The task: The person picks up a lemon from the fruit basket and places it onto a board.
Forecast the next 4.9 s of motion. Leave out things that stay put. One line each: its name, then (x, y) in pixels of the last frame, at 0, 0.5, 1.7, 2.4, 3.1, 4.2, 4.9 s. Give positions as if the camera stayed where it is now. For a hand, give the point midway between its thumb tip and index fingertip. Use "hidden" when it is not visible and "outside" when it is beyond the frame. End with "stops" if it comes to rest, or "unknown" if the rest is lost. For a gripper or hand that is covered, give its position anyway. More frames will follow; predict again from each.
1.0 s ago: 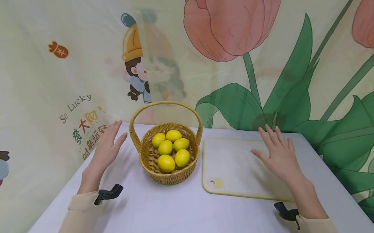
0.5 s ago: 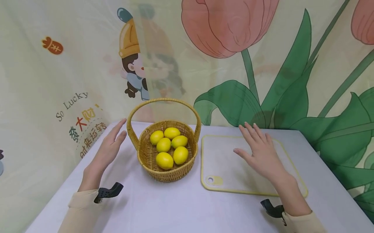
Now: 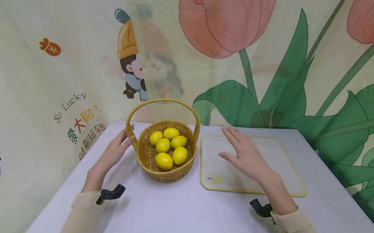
yellow lemon: (180, 155) (180, 155) (180, 155) (177, 157) (176, 153) (203, 134) (213, 131)
left hand: (133, 130) (138, 137) (142, 142) stops
right hand: (220, 141) (199, 142) (174, 153) (172, 159) (173, 154) (199, 134) (209, 131)

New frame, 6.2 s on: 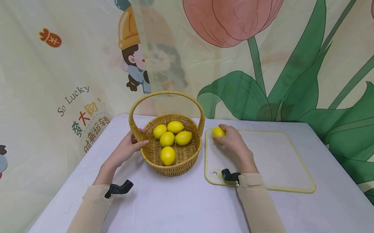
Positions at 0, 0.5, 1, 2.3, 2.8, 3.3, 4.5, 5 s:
yellow lemon: (168, 155) (168, 155) (168, 155) (168, 155) (167, 154) (167, 155) (174, 139) (204, 127)
right hand: (216, 131) (217, 123) (214, 115) (164, 144) (161, 152) (162, 156) (171, 141) (199, 127)

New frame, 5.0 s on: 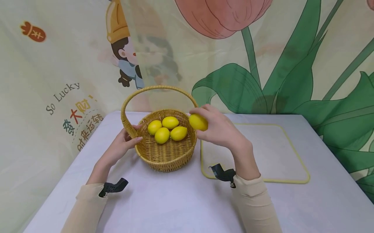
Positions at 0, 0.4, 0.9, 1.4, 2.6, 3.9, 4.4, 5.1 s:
yellow lemon: (198, 122) (215, 115) (226, 121) (226, 126) stops
yellow lemon: (179, 133) (179, 133) (179, 133) (179, 133) (179, 133) (179, 133) (175, 135) (172, 139)
right hand: (193, 123) (210, 115) (223, 119) (224, 125) (217, 108) (168, 133) (173, 135) (171, 140)

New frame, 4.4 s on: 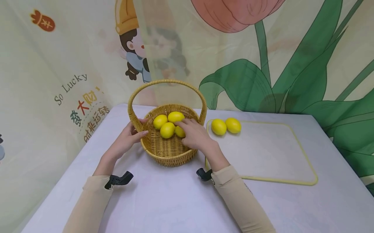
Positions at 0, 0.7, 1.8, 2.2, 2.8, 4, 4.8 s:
yellow lemon: (181, 131) (179, 135) (209, 119) (234, 110) (249, 126) (249, 127) (253, 126)
right hand: (179, 131) (176, 136) (204, 119) (230, 109) (246, 121) (248, 121) (229, 113)

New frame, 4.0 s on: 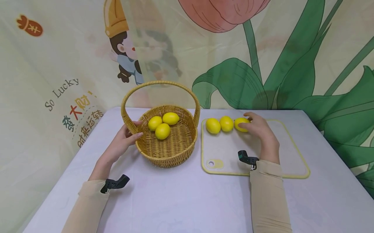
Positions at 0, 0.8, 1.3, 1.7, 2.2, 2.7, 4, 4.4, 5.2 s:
yellow lemon: (162, 131) (162, 131) (162, 131) (162, 131) (162, 132) (163, 138) (170, 139) (183, 128) (225, 109)
right hand: (241, 119) (221, 112) (190, 125) (174, 130) (161, 134) (164, 137) (164, 140) (176, 130) (220, 109)

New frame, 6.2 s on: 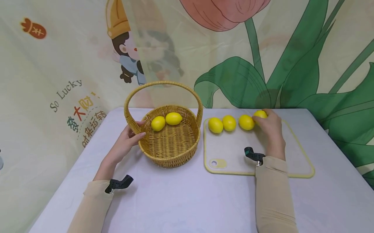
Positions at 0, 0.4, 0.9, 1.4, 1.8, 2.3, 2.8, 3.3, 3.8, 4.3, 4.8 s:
yellow lemon: (261, 117) (260, 121) (262, 123) (268, 121) stops
yellow lemon: (174, 118) (174, 118) (174, 118) (174, 118) (174, 118) (174, 118) (174, 118) (171, 119) (169, 121) (170, 129) (169, 129)
right hand: (259, 112) (260, 116) (262, 113) (259, 103) (241, 104) (196, 122) (172, 126) (165, 121) (167, 123) (167, 129) (165, 129)

